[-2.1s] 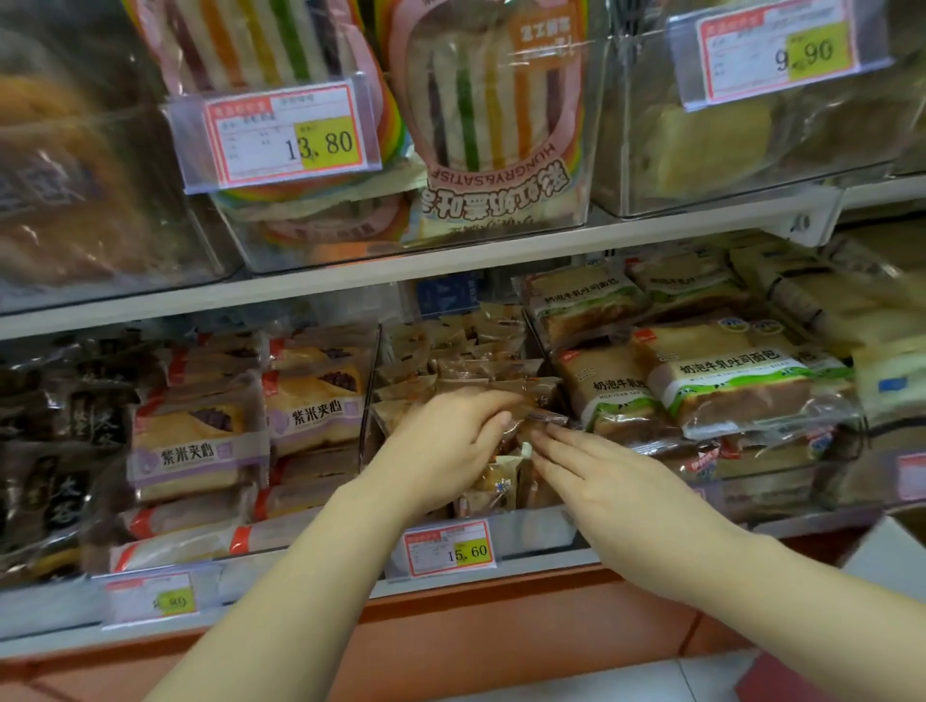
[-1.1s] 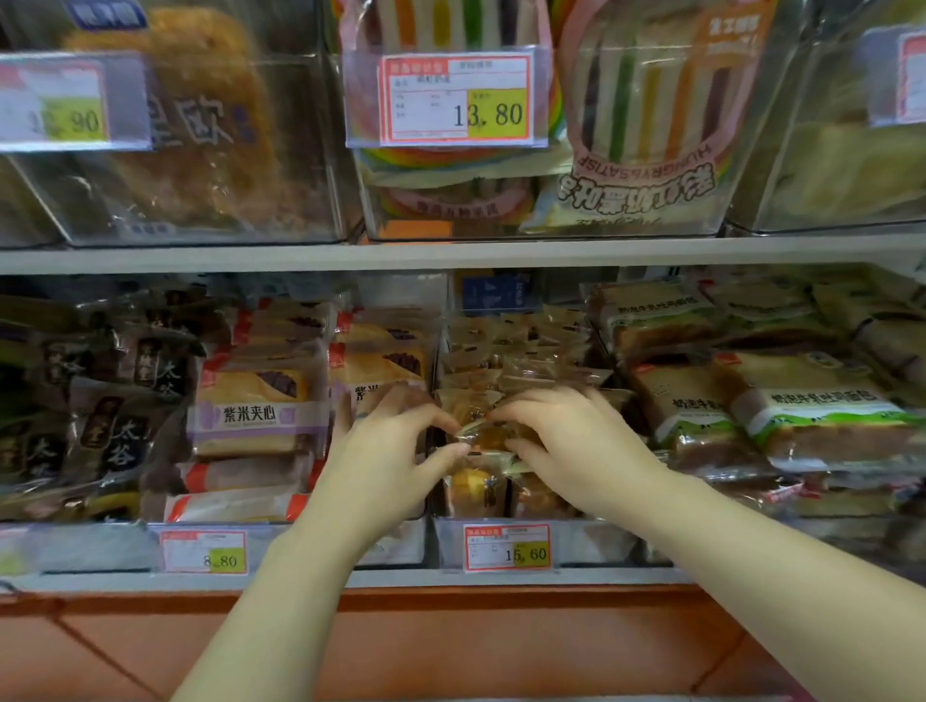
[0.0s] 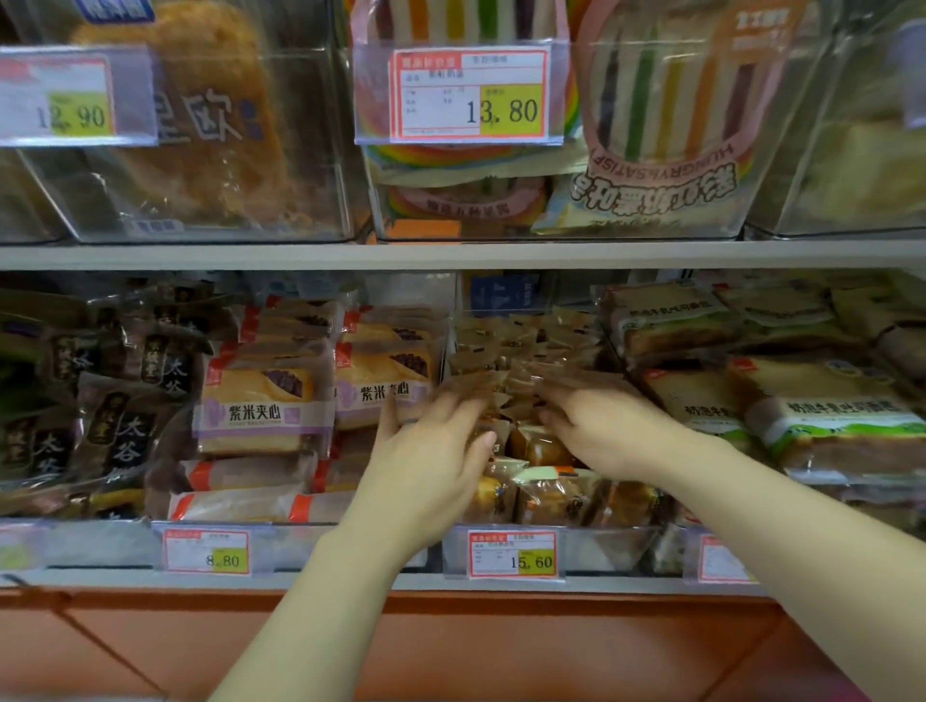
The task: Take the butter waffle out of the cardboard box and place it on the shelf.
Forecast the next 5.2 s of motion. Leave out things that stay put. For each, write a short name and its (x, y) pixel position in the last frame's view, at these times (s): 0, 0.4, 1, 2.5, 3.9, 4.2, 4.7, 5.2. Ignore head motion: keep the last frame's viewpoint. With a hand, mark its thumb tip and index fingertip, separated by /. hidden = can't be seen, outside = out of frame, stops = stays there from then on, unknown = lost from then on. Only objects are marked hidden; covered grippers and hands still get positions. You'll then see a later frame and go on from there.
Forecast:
left hand: (489, 419)/(491, 381) (496, 401)/(502, 390) (496, 402)/(496, 375) (496, 405)/(495, 377) (472, 403)/(480, 383) (379, 458)/(384, 421) (281, 462)/(280, 417) (303, 413)/(299, 372)
right hand: (535, 407)/(526, 386) (543, 375)/(517, 360) (526, 361)/(512, 347) (513, 362)/(509, 371) (470, 348)/(478, 351) (428, 401)/(420, 374) (353, 442)/(336, 345) (312, 403)/(333, 327)

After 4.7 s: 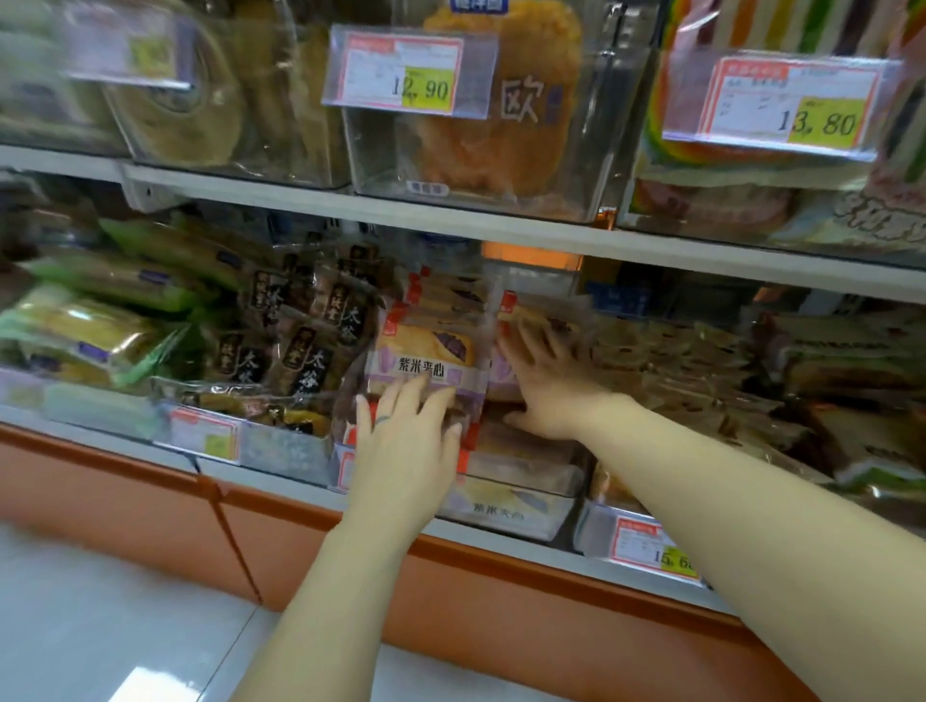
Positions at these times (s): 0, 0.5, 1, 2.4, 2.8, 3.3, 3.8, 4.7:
left hand: (452, 413)/(451, 374) (461, 375)/(453, 338) (481, 385)/(472, 335) (462, 382)/(497, 319) (477, 379)/(488, 330) (471, 375)/(457, 318) (472, 367)/(460, 313) (493, 391)/(490, 344)
right hand: (499, 411)/(497, 319) (469, 368)/(490, 303) (524, 417)/(526, 309) (524, 328)/(514, 324) (533, 356)/(515, 305) (524, 403)/(492, 342) (479, 337)/(512, 279) (516, 422)/(504, 376)

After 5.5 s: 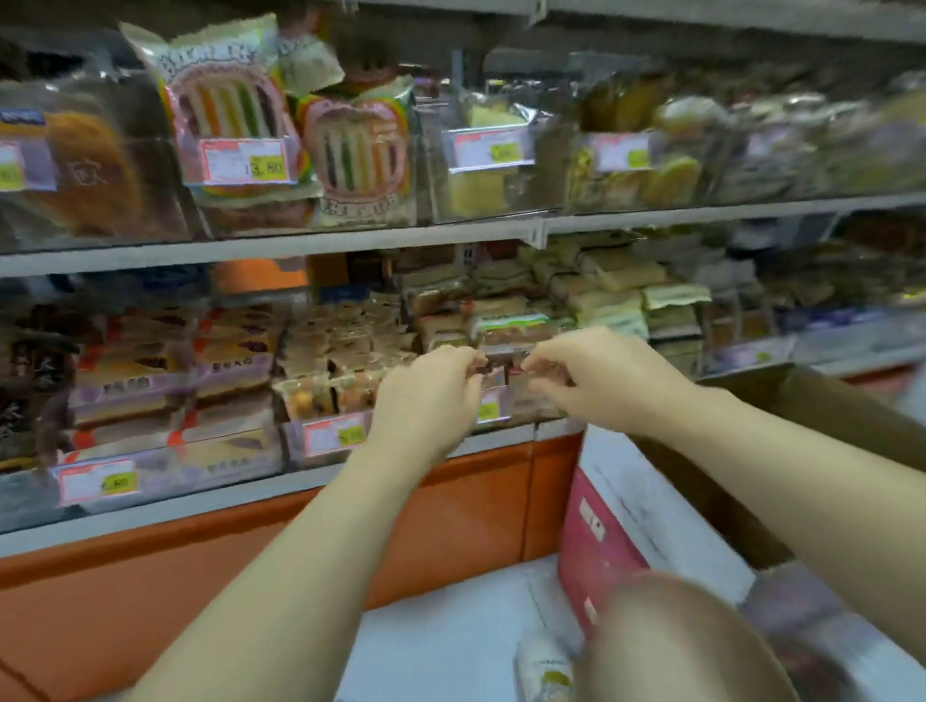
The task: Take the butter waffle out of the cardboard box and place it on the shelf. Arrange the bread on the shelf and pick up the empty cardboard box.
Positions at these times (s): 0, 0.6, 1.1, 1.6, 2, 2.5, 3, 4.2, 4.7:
red and white cardboard box: (731, 514) (731, 514) (816, 524) (893, 555) (880, 549) outside outside hidden hidden
left hand: (479, 363)/(485, 345) (697, 472)/(679, 460) (875, 512)/(836, 517) (848, 440)/(839, 423) (784, 422)/(802, 399) (902, 333)/(924, 314) outside unknown
right hand: (524, 378)/(515, 369) (847, 513)/(899, 552) outside outside outside outside unknown

